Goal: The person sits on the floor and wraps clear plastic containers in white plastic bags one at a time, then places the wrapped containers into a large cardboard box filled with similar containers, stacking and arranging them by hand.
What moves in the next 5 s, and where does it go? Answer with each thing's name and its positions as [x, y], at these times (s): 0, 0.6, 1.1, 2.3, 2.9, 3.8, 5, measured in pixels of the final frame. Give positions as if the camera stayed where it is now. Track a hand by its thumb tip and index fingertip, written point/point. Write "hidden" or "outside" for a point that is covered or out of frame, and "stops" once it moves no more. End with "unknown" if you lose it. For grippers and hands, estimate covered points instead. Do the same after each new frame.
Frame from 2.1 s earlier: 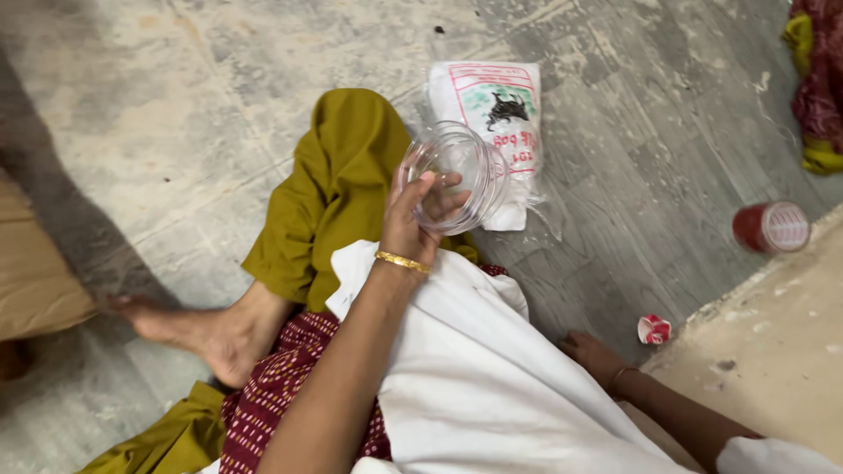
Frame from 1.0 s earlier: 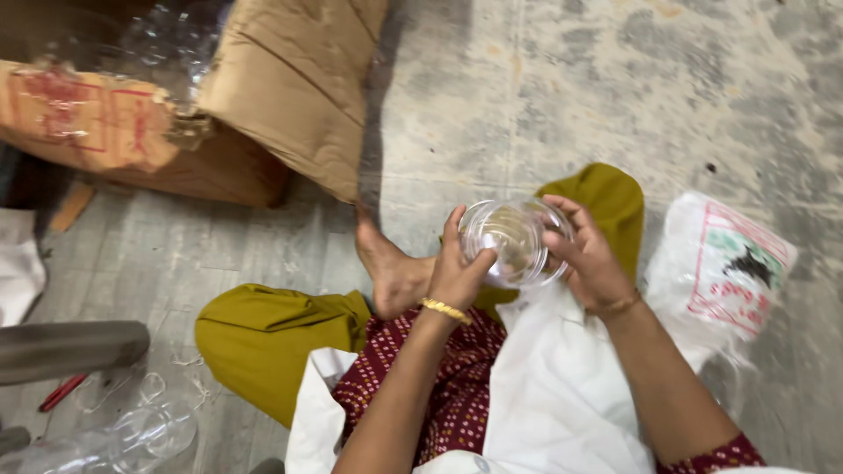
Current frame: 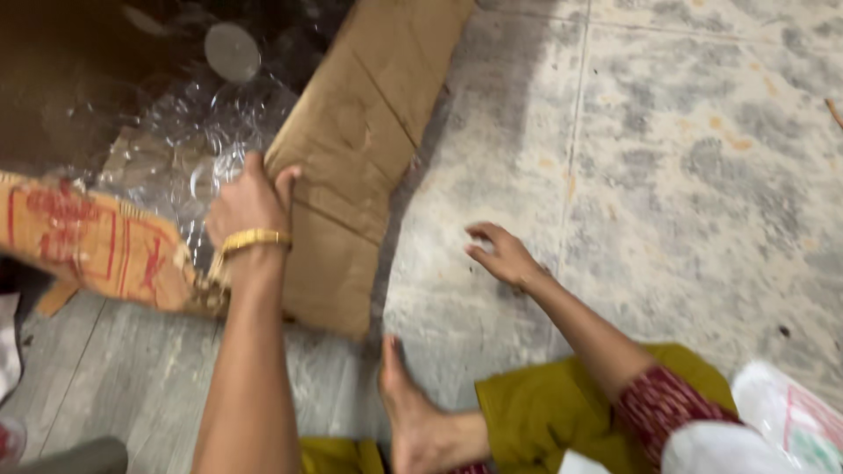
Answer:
large cardboard box: [211, 158] [252, 134] [211, 244] [154, 320] [178, 331] [170, 325] [193, 328]
left hand: [297, 171]/[260, 176] [308, 197]/[271, 204] [373, 246]/[323, 194] [347, 260]/[293, 208] [342, 261]/[291, 208] [348, 270]/[290, 212] [358, 257]/[307, 198]
right hand: [468, 248]/[471, 229] [448, 197]/[450, 163] [494, 304]/[517, 289] [463, 348]/[461, 319] [539, 354]/[534, 343] [526, 378]/[523, 365] [633, 335]/[571, 316]

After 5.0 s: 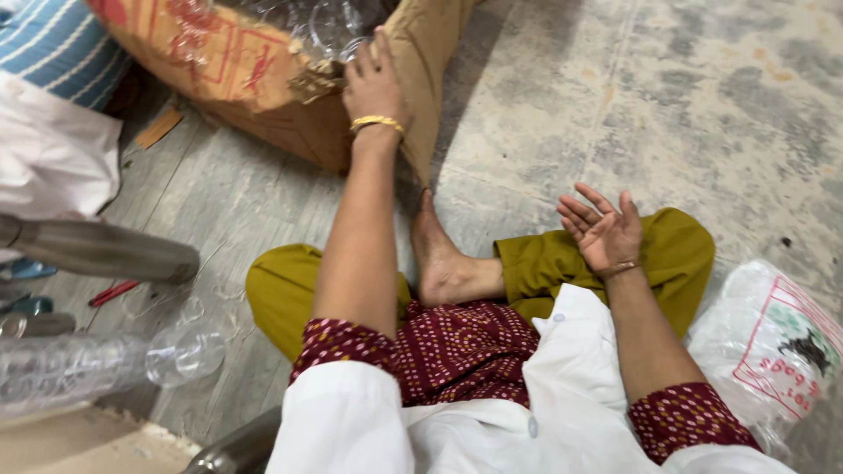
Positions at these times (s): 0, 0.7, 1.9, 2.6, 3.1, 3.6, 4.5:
large cardboard box: [290, 72] [334, 103] stops
tall stack of clear containers: [72, 371] [72, 371] outside [392, 239] [396, 203] outside [144, 375]
left hand: [404, 105]/[375, 27] [305, 169]/[276, 135] outside [162, 213]/[216, 134] [241, 166]/[245, 178] outside [60, 231]/outside
right hand: [630, 192]/[579, 187] [598, 185]/[573, 183] [494, 206]/[482, 180] [527, 370]/[577, 280] [509, 188]/[481, 185] [469, 226]/[451, 219] [425, 270]/[413, 273]

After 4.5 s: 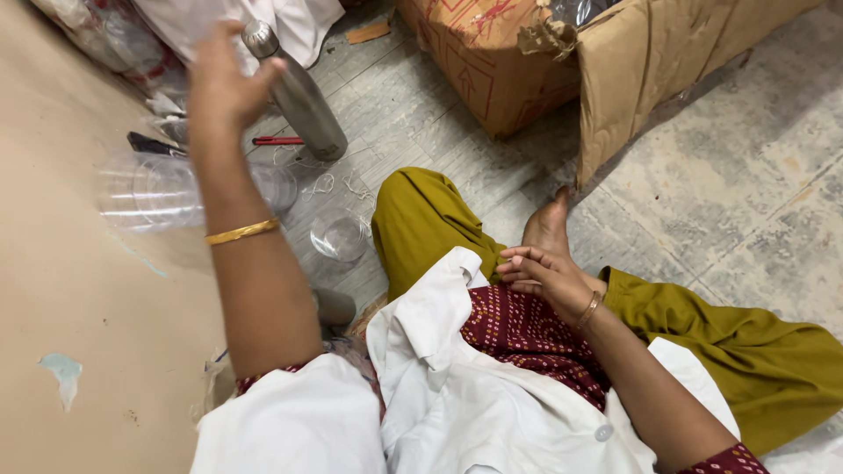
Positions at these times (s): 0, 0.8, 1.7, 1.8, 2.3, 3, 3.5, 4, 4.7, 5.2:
tall stack of clear containers: [184, 191] [184, 191] [184, 191] [184, 191] [184, 191] [184, 191] [184, 191] [184, 191] [263, 210] [448, 216]
single clear plastic cup: [340, 237] hidden [531, 240] [548, 245] [590, 251] [585, 252] [582, 253] [588, 255] [589, 246] [637, 257]
steel water bottle: [332, 309] [332, 309] [332, 309] [332, 309] [372, 336] [337, 317] [320, 309] stops
left hand: [280, 71]/[238, 36] [364, 223]/[355, 197] [475, 230]/[482, 211] [396, 244]/[387, 239] [379, 315]/[350, 295] [364, 315]/[356, 323] [345, 312]/[342, 314] [322, 279]/[307, 294] [264, 168]/[252, 200] [521, 152]/[489, 147]
right hand: [519, 258]/[505, 256] [533, 264]/[519, 259] [555, 254]/[551, 204] [572, 244]/[566, 217] [609, 254]/[601, 244] [607, 258]/[598, 246] [603, 259]/[594, 248] [612, 260]/[601, 248] [614, 250]/[602, 236] [655, 240]/[669, 257]

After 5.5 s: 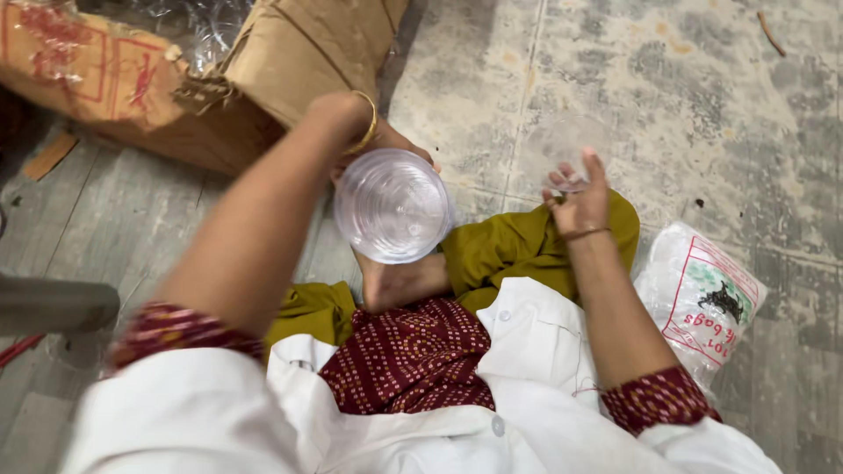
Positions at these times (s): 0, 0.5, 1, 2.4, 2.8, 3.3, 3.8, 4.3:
tall stack of clear containers: [393, 207] [378, 191] [406, 178] [411, 186] [412, 176] [427, 158] [423, 161] [503, 144]
single clear plastic cup: [564, 155] [543, 160] [520, 174] [92, 364] [87, 440] stops
left hand: [419, 161]/[384, 172] [406, 142]/[385, 171] [413, 102]/[421, 119] [112, 311]/outside [453, 216]/[397, 112] [458, 216]/[413, 138] [440, 188]/[386, 107] [450, 200]/[426, 190]
right hand: [588, 153]/[584, 153] [570, 172]/[570, 149] [510, 214]/[581, 182] [390, 185]/[392, 119] [388, 161]/[393, 104] [400, 168]/[400, 116] [495, 125]/[498, 74] [498, 141]/[521, 82]

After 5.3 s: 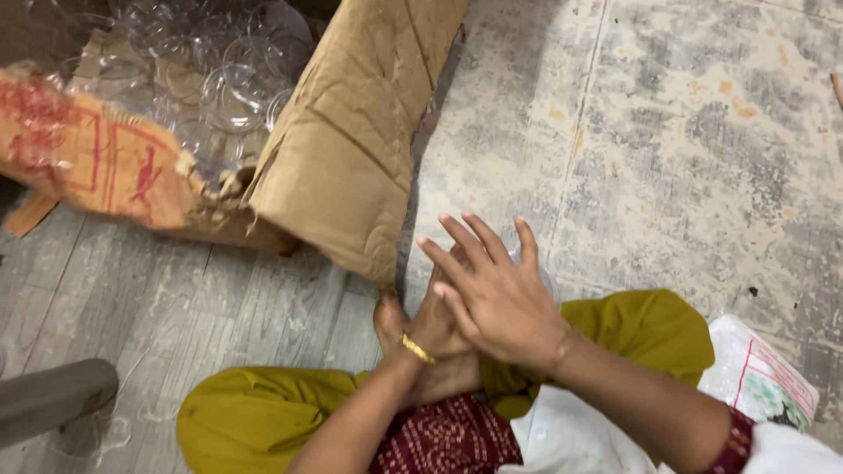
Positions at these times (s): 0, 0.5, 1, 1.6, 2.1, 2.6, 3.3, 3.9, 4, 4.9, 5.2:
large cardboard box: [224, 125] [224, 125] [224, 125] [224, 125] [224, 125] [224, 125] [223, 59] [232, 129] [222, 124] [265, 144] [277, 166]
tall stack of clear containers: [533, 276] [486, 269] outside outside stops
left hand: [493, 331]/[483, 257] [503, 348]/[411, 238] [12, 452]/outside [48, 472]/outside outside [301, 314]/[281, 285] [343, 210]/[303, 165] [340, 337]/[305, 309] [354, 281]/[314, 261] [422, 248]/[400, 230] [421, 256]/[408, 239]
right hand: [442, 292]/[426, 241] [629, 301]/[591, 236] [543, 221]/[517, 227] [527, 227]/[504, 225] [530, 234]/[505, 229] [425, 228]/[419, 208] [381, 190]/[350, 146] [353, 335]/[317, 306] [358, 302]/[318, 289] [401, 129]/[342, 98] [400, 145]/[374, 140]

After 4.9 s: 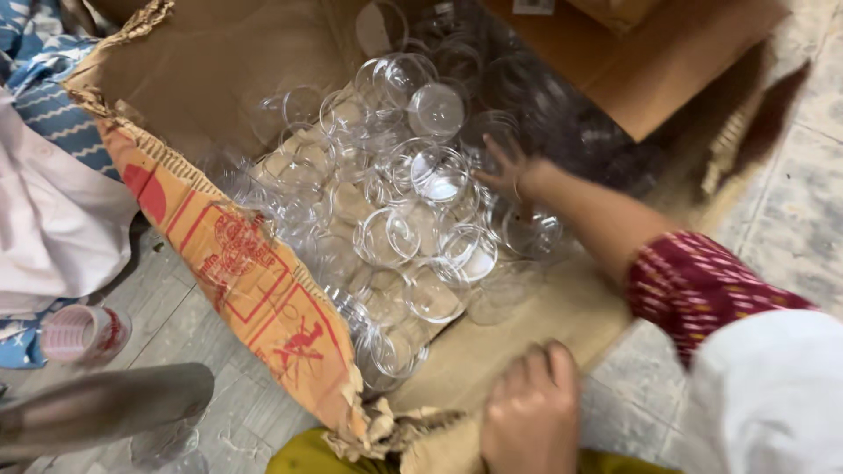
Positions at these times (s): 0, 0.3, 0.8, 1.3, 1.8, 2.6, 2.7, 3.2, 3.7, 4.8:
large cardboard box: [408, 204] [414, 228] [413, 215] stops
left hand: [562, 367]/[546, 341] [562, 377]/[551, 354] [528, 291]/[532, 277] [324, 252]/[297, 257] [369, 273]/[354, 259] [249, 222]/[210, 220] [238, 228]/[200, 222] [353, 197]/[356, 162] [444, 212]/[444, 189] [438, 198]/[447, 192]
right hand: [529, 217]/[478, 174] [520, 231]/[492, 218] [511, 204]/[503, 181] [503, 239]/[497, 217] [493, 229]/[487, 210] [482, 221]/[478, 197] [480, 224]/[476, 200] [475, 217]/[470, 192] [496, 209]/[494, 191] [496, 221]/[494, 189]

